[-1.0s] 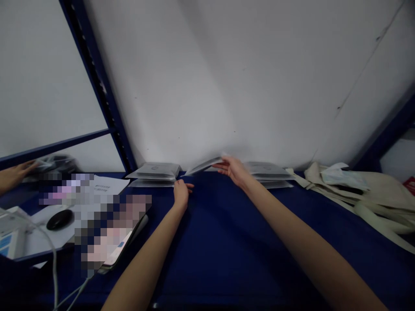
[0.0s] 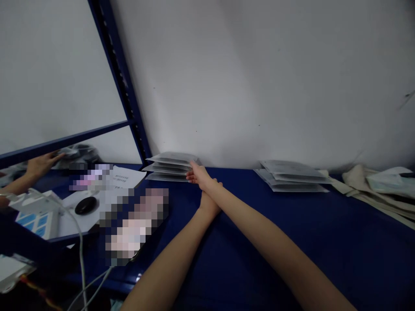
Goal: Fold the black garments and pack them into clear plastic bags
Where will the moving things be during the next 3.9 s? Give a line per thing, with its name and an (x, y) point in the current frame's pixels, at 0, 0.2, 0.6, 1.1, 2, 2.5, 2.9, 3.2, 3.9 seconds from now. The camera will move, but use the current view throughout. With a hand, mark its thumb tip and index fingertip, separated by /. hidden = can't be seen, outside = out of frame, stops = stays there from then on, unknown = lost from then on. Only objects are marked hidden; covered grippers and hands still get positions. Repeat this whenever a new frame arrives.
right hand: (190, 165)/(183, 171) (181, 188)/(174, 191) (153, 238)/(136, 234) (147, 230)/(132, 225) (170, 202)/(158, 195) (167, 204)/(156, 195) (166, 209)/(150, 203) (170, 205)/(158, 196) (165, 210)/(149, 205)

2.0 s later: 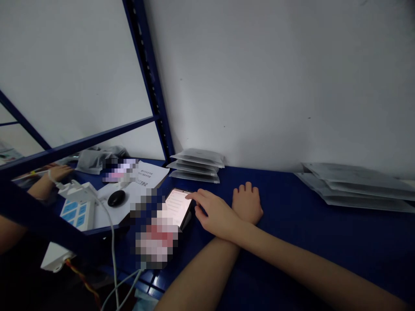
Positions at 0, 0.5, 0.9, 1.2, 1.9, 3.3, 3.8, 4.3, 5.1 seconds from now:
right hand: (198, 207)/(185, 197) (196, 209)/(183, 198) (195, 215)/(178, 206) (198, 211)/(185, 198) (194, 216)/(177, 209) (204, 213)/(192, 208) (305, 189)/(292, 182) (409, 195)/outside outside

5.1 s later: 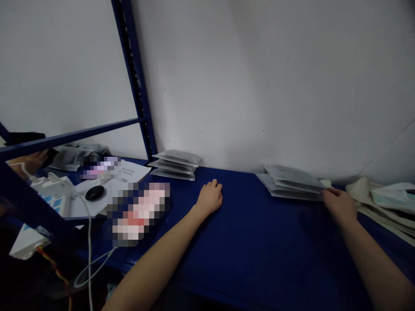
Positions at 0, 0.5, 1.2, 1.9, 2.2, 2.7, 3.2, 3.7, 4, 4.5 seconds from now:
frosted plastic bag: (293, 176) (294, 177) (277, 174) (234, 175) (234, 175) (233, 174) (234, 175) (238, 174) (233, 173) (233, 174)
left hand: (220, 193)/(221, 190) (220, 192)/(221, 190) (220, 193)/(222, 190) (222, 194)/(223, 189) (246, 196)/(249, 194) unknown
right hand: (323, 189)/(327, 190) (323, 191)/(325, 188) (299, 185)/(296, 180) (264, 192)/(260, 185) (261, 187)/(258, 184) (260, 185)/(261, 189) (257, 185)/(262, 189) (263, 182)/(269, 188) (259, 183)/(257, 186) (246, 192)/(240, 186)

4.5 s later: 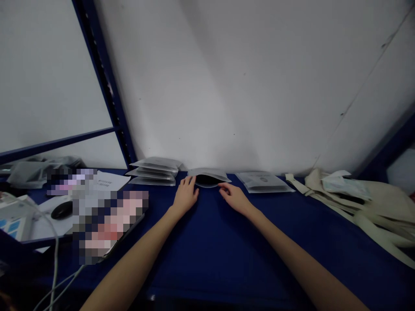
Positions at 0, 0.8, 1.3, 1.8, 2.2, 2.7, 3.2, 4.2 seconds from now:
frosted plastic bag: (208, 175) (207, 173) (195, 174) (210, 179) stops
black garment: (207, 180) (203, 180) (217, 180) (218, 208) (221, 209) (214, 207) (227, 203) (231, 244)
left hand: (197, 189)/(196, 176) (197, 188)/(198, 175) (195, 186)/(197, 176) (200, 189)/(203, 187) (227, 206)/(223, 189) (187, 189)/(192, 178) (202, 196)/(205, 197) (232, 231)/(233, 229)
right hand: (221, 191)/(216, 186) (210, 184)/(202, 183) (228, 183)/(229, 174) (241, 205)/(231, 206) (226, 215)/(215, 199) (238, 205)/(236, 204) (265, 174)/(264, 179) (245, 213)/(238, 202)

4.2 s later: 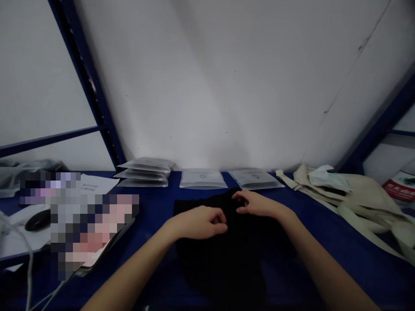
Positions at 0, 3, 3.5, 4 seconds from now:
black garment: (226, 242) (224, 221) (218, 216) (208, 207)

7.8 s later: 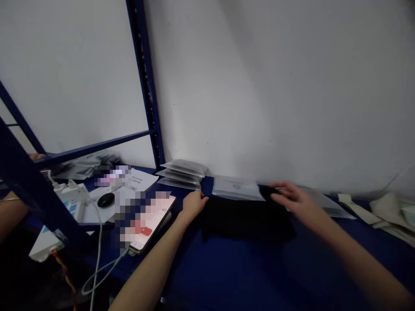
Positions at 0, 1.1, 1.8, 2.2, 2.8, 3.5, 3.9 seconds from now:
black garment: (245, 218) (231, 219) (238, 221) (237, 223) stops
left hand: (207, 198)/(204, 199) (207, 198)/(200, 205) (201, 216)/(193, 226) (197, 229)/(195, 239) (194, 227)/(195, 221) (227, 237)/(215, 219) (201, 241)/(194, 227)
right hand: (272, 197)/(268, 191) (253, 221)/(245, 218) (274, 213)/(277, 225) (272, 214)/(278, 228) (270, 215)/(277, 231) stops

